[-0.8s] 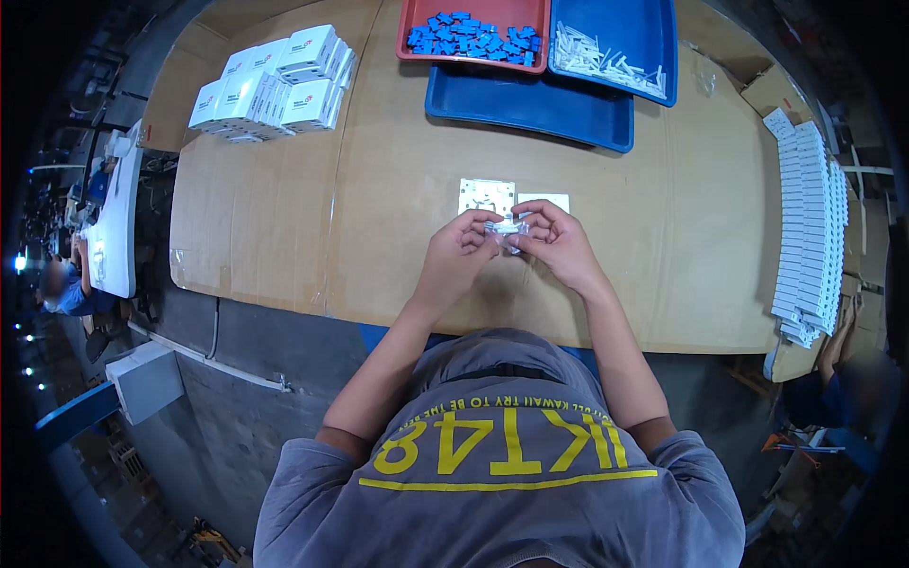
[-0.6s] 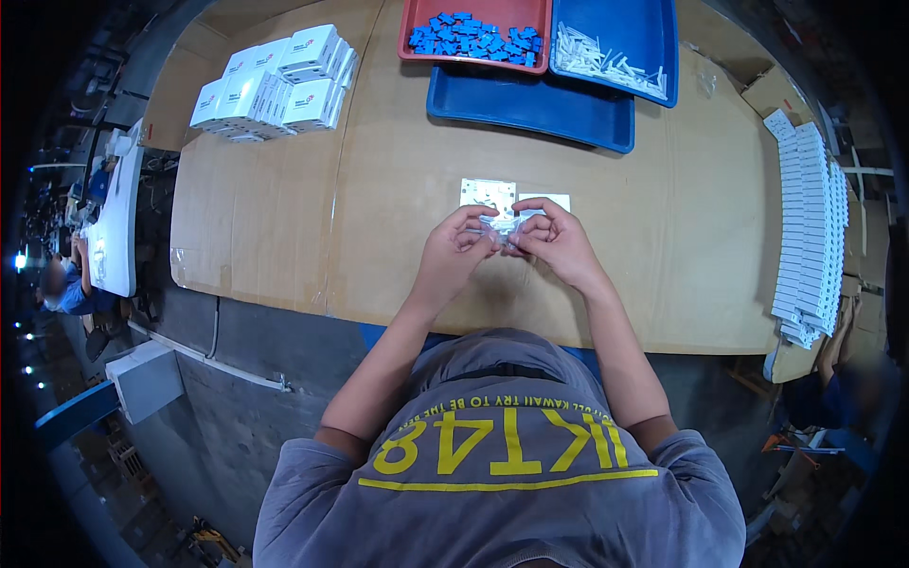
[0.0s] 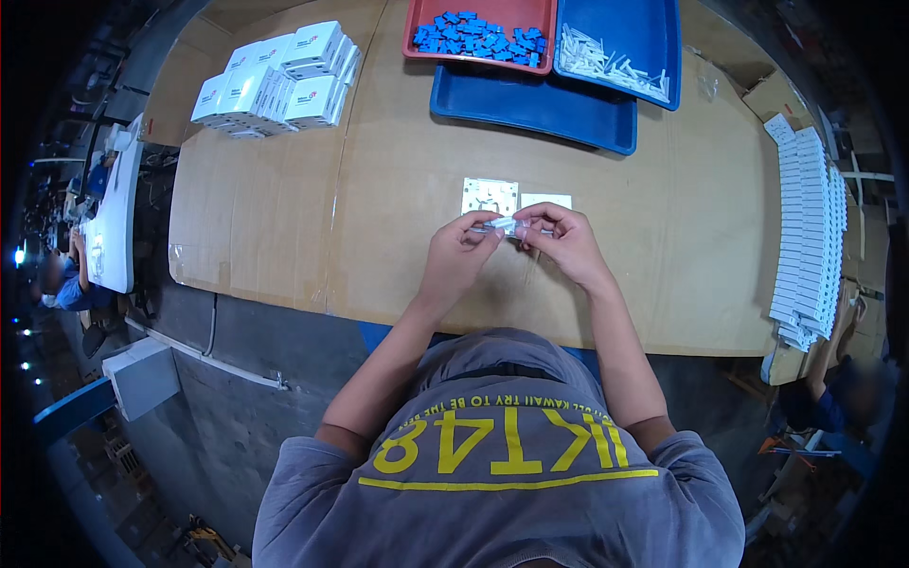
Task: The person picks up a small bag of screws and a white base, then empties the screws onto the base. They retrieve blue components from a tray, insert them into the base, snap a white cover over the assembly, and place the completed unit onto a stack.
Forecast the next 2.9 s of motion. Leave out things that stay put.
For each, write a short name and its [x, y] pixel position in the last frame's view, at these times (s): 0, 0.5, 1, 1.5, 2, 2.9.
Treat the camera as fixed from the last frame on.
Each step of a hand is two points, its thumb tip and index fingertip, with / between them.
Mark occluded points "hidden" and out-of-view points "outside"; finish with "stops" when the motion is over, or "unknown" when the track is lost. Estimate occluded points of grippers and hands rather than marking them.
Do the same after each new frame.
small clear bag of screws: [503, 226] [497, 207] [490, 208] [482, 206] [489, 215] [500, 229]
white square base: [490, 202] [490, 202] [490, 206] [485, 203] [490, 210] [500, 224]
left hand: [499, 235]/[499, 220] [485, 214]/[488, 200] [475, 210]/[477, 199] [469, 210]/[468, 201] [472, 227]/[474, 220] [496, 264]/[478, 210]
right hand: [520, 231]/[514, 218] [511, 212]/[512, 200] [505, 213]/[509, 206] [499, 216]/[501, 211] [506, 221]/[509, 219] [492, 45]/[490, 34]

